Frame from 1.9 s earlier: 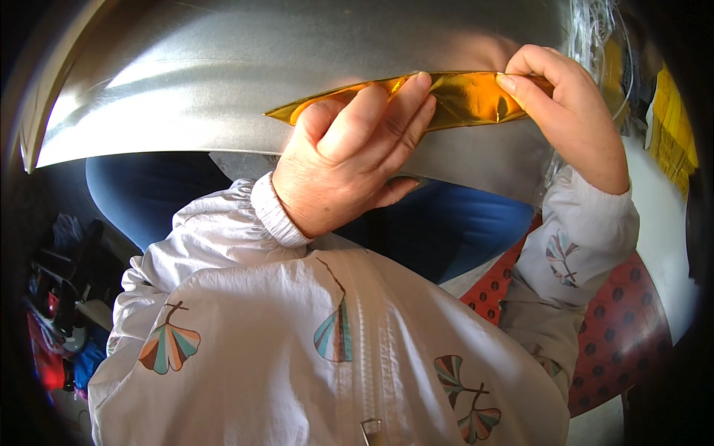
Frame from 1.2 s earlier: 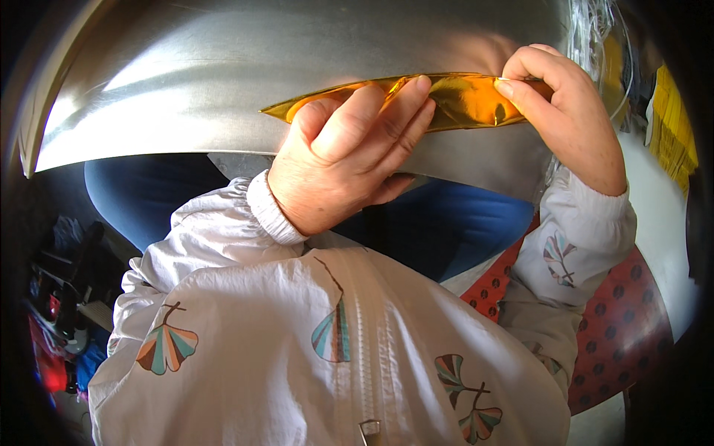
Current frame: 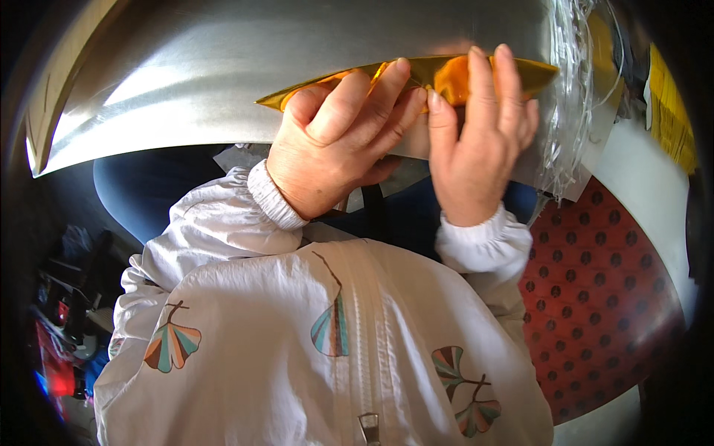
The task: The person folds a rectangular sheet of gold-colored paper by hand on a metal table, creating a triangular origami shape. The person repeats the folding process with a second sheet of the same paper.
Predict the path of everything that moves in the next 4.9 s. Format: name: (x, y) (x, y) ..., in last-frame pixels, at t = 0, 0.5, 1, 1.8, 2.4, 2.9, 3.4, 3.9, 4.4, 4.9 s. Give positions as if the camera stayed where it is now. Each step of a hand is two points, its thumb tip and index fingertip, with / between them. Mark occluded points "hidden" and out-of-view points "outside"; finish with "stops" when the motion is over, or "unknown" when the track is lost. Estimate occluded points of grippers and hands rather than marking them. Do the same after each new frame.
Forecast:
folded gold foil paper: (422, 76) (420, 75) (408, 80) (400, 62) (432, 53) (401, 65) (400, 49) (415, 37) (415, 35) (413, 41)
left hand: (370, 159)/(417, 97) (365, 151)/(416, 95) (327, 164)/(368, 106) (356, 148)/(394, 110) (388, 130)/(436, 104) (354, 139)/(391, 109) (371, 118)/(382, 90) (369, 106)/(381, 74) (374, 92)/(387, 71) (346, 108)/(348, 89)
right hand: (430, 93)/(468, 51) (509, 71)/(572, 66) (398, 122)/(445, 68) (379, 150)/(393, 97) (454, 117)/(452, 100) (399, 141)/(407, 121) (410, 122)/(419, 126) (417, 103)/(423, 112) (417, 97)/(423, 108) (411, 86)/(426, 104)

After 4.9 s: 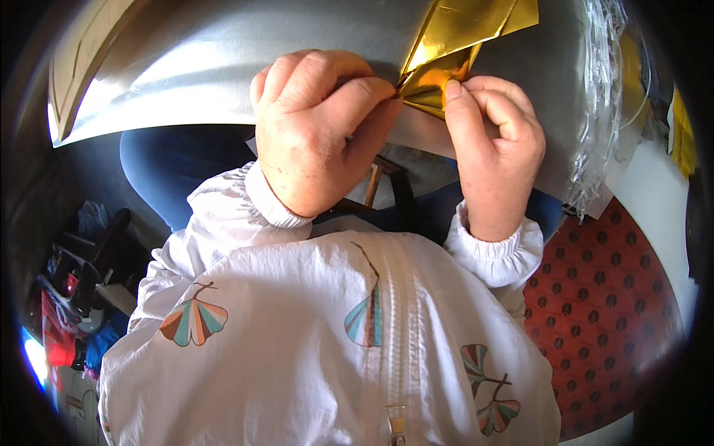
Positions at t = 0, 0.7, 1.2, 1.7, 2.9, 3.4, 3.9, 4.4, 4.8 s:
folded gold foil paper: (452, 47) (443, 47) (432, 53) (427, 46) (418, 45) (424, 31) (425, 24) (431, 19) (435, 34)
left hand: (382, 107)/(386, 89) (417, 137)/(449, 118) (403, 152)/(442, 112) (403, 159)/(437, 106) (423, 185)/(435, 97) (408, 184)/(448, 108) (402, 185)/(449, 109) (396, 188)/(451, 114) (375, 144)/(380, 93)
right hand: (448, 91)/(461, 111) (450, 79)/(464, 101) (490, 93)/(477, 61) (484, 90)/(460, 65) (479, 97)/(459, 73) (482, 92)/(463, 66) (449, 45)/(452, 23) (443, 50)/(445, 36) (453, 44)/(450, 34)

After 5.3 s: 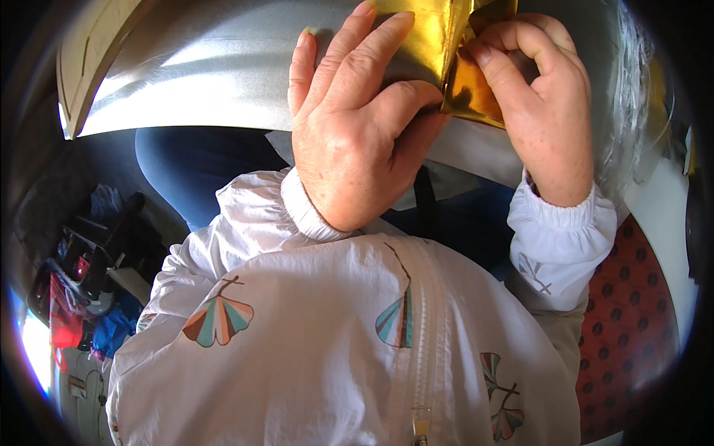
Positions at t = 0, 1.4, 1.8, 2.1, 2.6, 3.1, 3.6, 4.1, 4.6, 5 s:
folded gold foil paper: (469, 36) (469, 28) (469, 28) (468, 27) (462, 47) (468, 49) (452, 42) (448, 42) (445, 39) (439, 40)
right hand: (487, 48)/(493, 41) (475, 46)/(480, 41) (482, 42)/(481, 39) (486, 40)/(478, 35) (527, 31)/(524, 44) (515, 33)/(513, 39) (518, 34)/(511, 36) (518, 35)/(512, 35) (514, 35)/(505, 32) (504, 31)/(495, 25)

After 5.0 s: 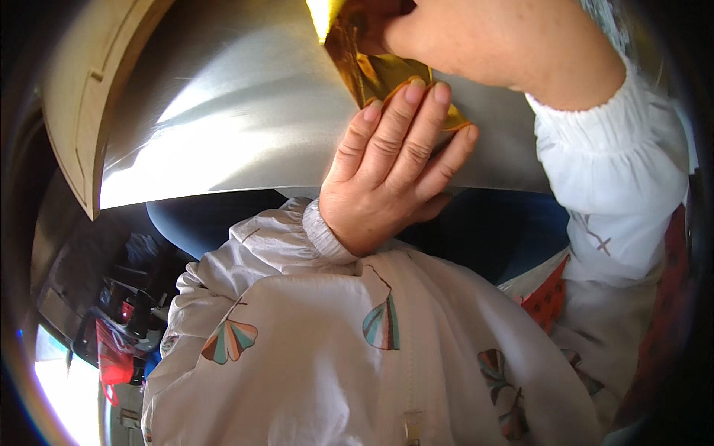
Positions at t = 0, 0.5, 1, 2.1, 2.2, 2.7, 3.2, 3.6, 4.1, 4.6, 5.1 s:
folded gold foil paper: (368, 54) (395, 43) (387, 34) (389, 23) (387, 18) (381, 7) (392, 13) (393, 96) (407, 54) (404, 52) (409, 62)
left hand: (439, 185)/(469, 129) (428, 176)/(428, 117) (414, 172)/(417, 116) (421, 178)/(428, 113) (422, 179)/(428, 113) (358, 146)/(343, 94) (405, 142)/(369, 20) (362, 142)/(376, 120) (379, 16)/(376, 29) (391, 139)/(431, 78) (371, 126)/(395, 105)
right hand: (414, 23)/(411, 18) (414, 28)/(410, 23) (408, 23)/(401, 17) (392, 22)/(383, 7) (394, 19)/(383, 6) (390, 69)/(386, 46) (416, 91)/(410, 57) (416, 156)/(399, 128) (529, 92)/(523, 35) (426, 147)/(416, 81) (427, 164)/(430, 104)

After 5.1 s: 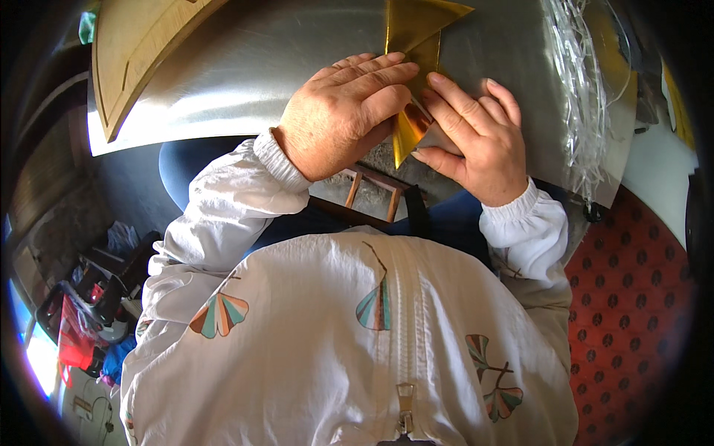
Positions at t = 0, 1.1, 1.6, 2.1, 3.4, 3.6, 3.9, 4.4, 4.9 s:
folded gold foil paper: (417, 65) (423, 43) (428, 37) (430, 36) (416, 57) (416, 55) (416, 50) stops
left hand: (382, 112)/(404, 91) (385, 90)/(389, 58) (386, 109)/(402, 75) (435, 149)/(421, 56) (440, 175)/(419, 67) (438, 175)/(417, 67) unknown
right hand: (423, 148)/(429, 98) (436, 70)/(455, 84) (435, 69)/(452, 84) (436, 68)/(450, 81) (472, 131)/(463, 104) (497, 102)/(480, 67) (465, 58)/(442, 37) (464, 62)/(442, 41) (439, 32)/(419, 16)

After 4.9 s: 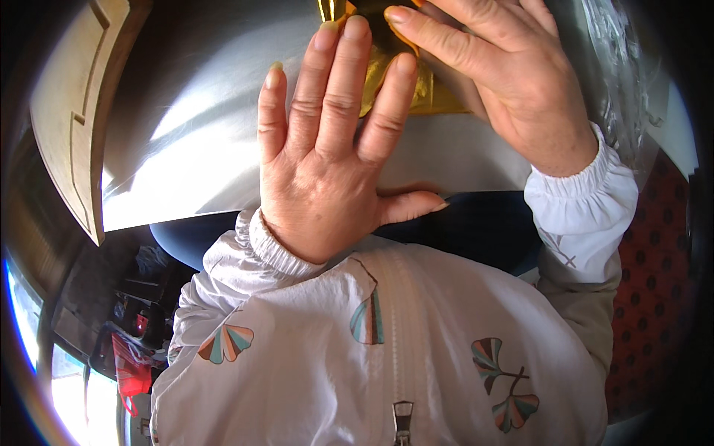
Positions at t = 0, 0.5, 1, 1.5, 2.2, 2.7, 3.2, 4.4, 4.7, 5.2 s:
folded gold foil paper: (382, 47) (388, 41) (383, 46) (393, 23) (396, 14) (399, 17) (389, 28) (388, 19) (388, 18) (384, 14)
left hand: (444, 207)/(397, 55) (430, 165)/(415, 54) (408, 145)/(426, 58) (422, 146)/(431, 52) (409, 172)/(398, 53) (434, 184)/(378, 41) (333, 17)/outside (333, 46)/(329, 21) (394, 162)/(361, 87) (412, 162)/(372, 77)
right hand: (417, 17)/outside (431, 164)/(417, 125) (404, 173)/(416, 112) (400, 176)/(420, 95) (391, 133)/(403, 63) (407, 132)/(407, 70) (409, 74)/(404, 56) (390, 50)/outside (384, 50)/outside (385, 54)/outside

